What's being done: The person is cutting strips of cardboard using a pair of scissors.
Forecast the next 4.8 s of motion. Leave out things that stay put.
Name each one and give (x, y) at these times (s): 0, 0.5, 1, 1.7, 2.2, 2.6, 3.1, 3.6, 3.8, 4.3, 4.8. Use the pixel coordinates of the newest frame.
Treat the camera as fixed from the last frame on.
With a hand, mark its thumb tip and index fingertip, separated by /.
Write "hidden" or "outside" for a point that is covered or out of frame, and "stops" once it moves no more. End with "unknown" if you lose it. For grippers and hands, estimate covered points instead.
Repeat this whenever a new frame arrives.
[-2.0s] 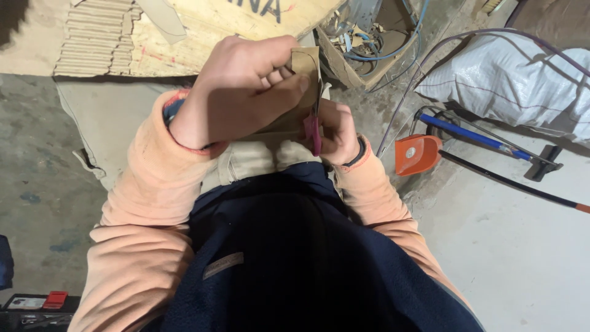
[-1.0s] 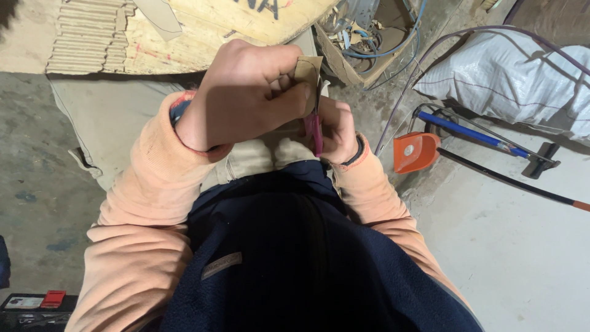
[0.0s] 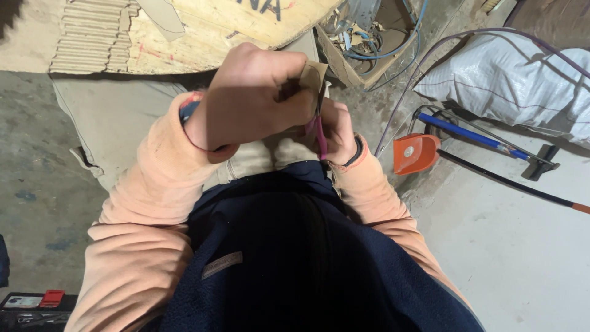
brown cardboard strip: (312, 85) (312, 85) (314, 86) (310, 88) (306, 90) (309, 91) (306, 92) (299, 94) (299, 93) (304, 118) (295, 124)
left hand: (310, 100)/(308, 95) (311, 101)/(305, 96) (314, 100)/(296, 99) (309, 100)/(284, 99) (305, 104)/(296, 103) (308, 105)/(303, 104) (307, 104)/(300, 104) (298, 107)/(293, 110) (297, 109)/(292, 111) (312, 90)/(305, 101) (308, 103)/(297, 106)

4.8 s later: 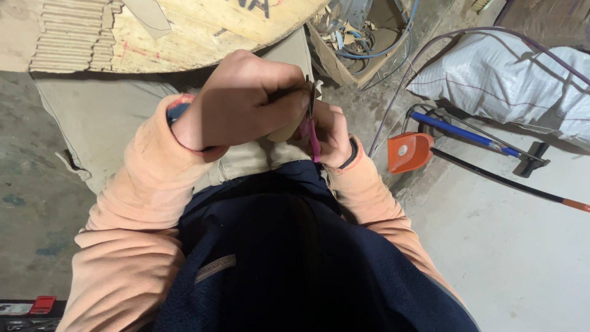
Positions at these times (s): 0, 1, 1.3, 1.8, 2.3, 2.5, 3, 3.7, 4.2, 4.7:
pink-handled scissors: (311, 123) (305, 127) (301, 105) (296, 42) (294, 114) (261, 141) (251, 139) (251, 138) (253, 136) (277, 111)
brown cardboard strip: (289, 122) (269, 130) (250, 108) (234, 46) outside (114, 47) outside outside outside hidden
left hand: (303, 101)/(292, 105) (288, 108)/(275, 121) (268, 86)/(253, 95) (266, 20)/(246, 34) outside (122, 44)/(95, 47) outside (175, 11)/outside (207, 38)/(193, 5) (219, 75)/(231, 46)
right hand: (296, 139)/(297, 127) (290, 150)/(290, 130) (295, 125)/(296, 114) (296, 83)/(302, 78) (297, 138)/(294, 131) (268, 157)/(272, 155) (259, 153)/(251, 145) (259, 157)/(255, 143) (259, 157)/(258, 145) (274, 127)/(269, 121)

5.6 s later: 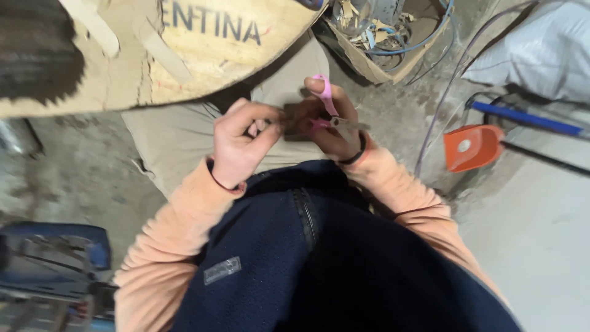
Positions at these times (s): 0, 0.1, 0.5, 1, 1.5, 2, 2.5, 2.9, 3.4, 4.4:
pink-handled scissors: (332, 113) (327, 115) (409, 24) (409, 11) (317, 76) (283, 112) (263, 116) (245, 144) (236, 146) (246, 143)
brown cardboard strip: (166, 55) (166, 55) (187, 42) (209, 79) (268, 121) (213, 140) (192, 146) (157, 157) (157, 161) (155, 163)
left hand: (278, 128)/(279, 117) (287, 128)/(284, 120) (234, 89)/(231, 76) (222, 112)/(230, 110) (263, 159)/(264, 164) (223, 132)/(228, 127) (210, 136)/(220, 136) (179, 135)/(190, 130) (185, 139)/(191, 137) (185, 143)/(190, 137)
right hand: (312, 129)/(315, 84) (309, 134)/(309, 85) (402, 26)/(413, 15) (406, 19)/(395, 8) (282, 118)/(275, 55) (253, 135)/(242, 78) (251, 137)/(238, 114) (246, 158)/(242, 148) (243, 183)/(238, 154) (239, 172)/(246, 153)

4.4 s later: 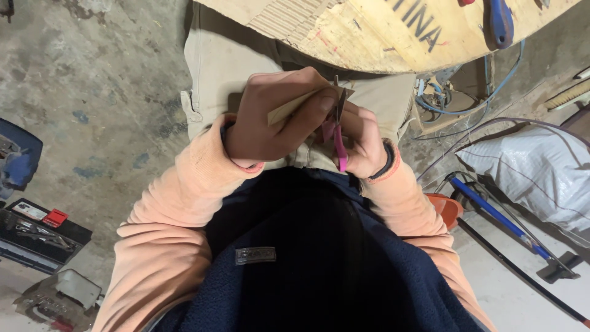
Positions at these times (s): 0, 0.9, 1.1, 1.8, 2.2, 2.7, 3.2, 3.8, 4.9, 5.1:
pink-handled scissors: (337, 127) (330, 136) (330, 136) (333, 136) (332, 137) (334, 133) (329, 139) (326, 146) (334, 139) (333, 140)
brown cardboard strip: (307, 101) (286, 104) (282, 102) (287, 92) (284, 95) (294, 100) (288, 102) (287, 107) (308, 108) (309, 109)
left hand: (326, 98)/(332, 95) (313, 105)/(316, 103) (312, 109)/(313, 108) (307, 103)/(312, 107) (305, 109)/(308, 109) (313, 116)/(316, 113) (307, 123)/(302, 123) (297, 132)/(274, 128) (314, 123)/(314, 121) (315, 124)/(316, 124)
right hand: (318, 151)/(322, 134) (333, 166)/(322, 146) (332, 166)/(323, 149) (332, 163)/(328, 149) (333, 166)/(327, 152) (342, 166)/(325, 142) (332, 169)/(323, 154) (332, 171)/(333, 156) (338, 164)/(326, 149) (341, 166)/(325, 147)

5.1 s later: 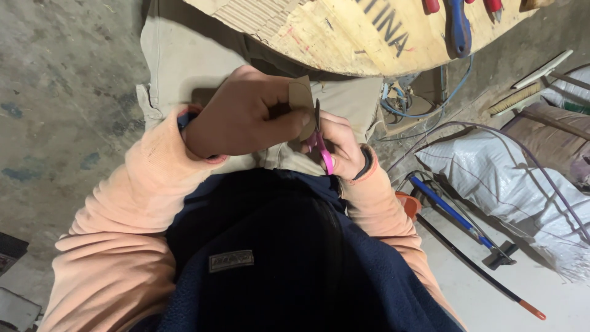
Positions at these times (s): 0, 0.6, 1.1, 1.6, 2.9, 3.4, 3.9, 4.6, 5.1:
pink-handled scissors: (318, 137) (317, 137) (327, 131) (389, 86) (317, 133) stops
brown cardboard strip: (301, 104) (300, 106) (298, 109) (291, 92) (307, 107) (303, 109) (305, 112) stops
left hand: (307, 119)/(307, 119) (307, 121)/(301, 121) (302, 125)/(302, 120) (293, 109)/(294, 116) (310, 117)/(308, 118) (306, 119)/(303, 122) (307, 124)/(303, 128) (310, 121)/(308, 127) (306, 124)/(303, 128)
right hand: (328, 163)/(309, 145) (323, 163)/(311, 150) (326, 158)/(317, 147) (411, 118)/(364, 130) (318, 162)/(306, 140) (313, 162)/(303, 146) (317, 162)/(303, 141) (323, 165)/(302, 144) (318, 163)/(303, 143)

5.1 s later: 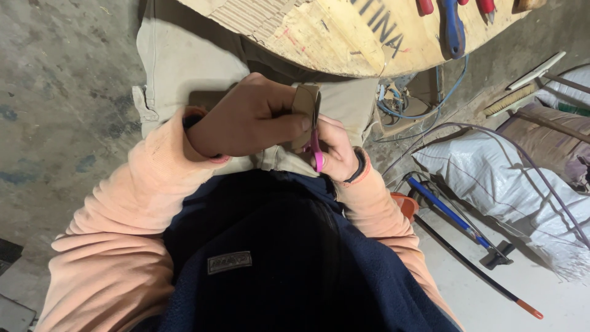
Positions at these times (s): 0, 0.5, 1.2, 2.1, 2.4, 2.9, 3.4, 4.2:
pink-handled scissors: (315, 133) (316, 134) (316, 134) (315, 135) (312, 138) (309, 138) (306, 139) (303, 142)
brown cardboard strip: (303, 114) (306, 115) (305, 116) (303, 120) (298, 124) (293, 126) (285, 129) (268, 135)
left hand: (305, 125)/(301, 128) (306, 123)/(308, 132) (307, 111)/(299, 127) (303, 116)/(297, 130) (301, 118)/(289, 130) (298, 124)/(283, 138) (286, 125)/(273, 140) (270, 134)/(257, 150)
right hand: (317, 163)/(301, 143) (317, 163)/(298, 138) (320, 163)/(295, 137) (316, 162)/(295, 143) (318, 165)/(301, 150) (316, 164)/(299, 150) (308, 165)/(302, 155) (310, 165)/(308, 156)

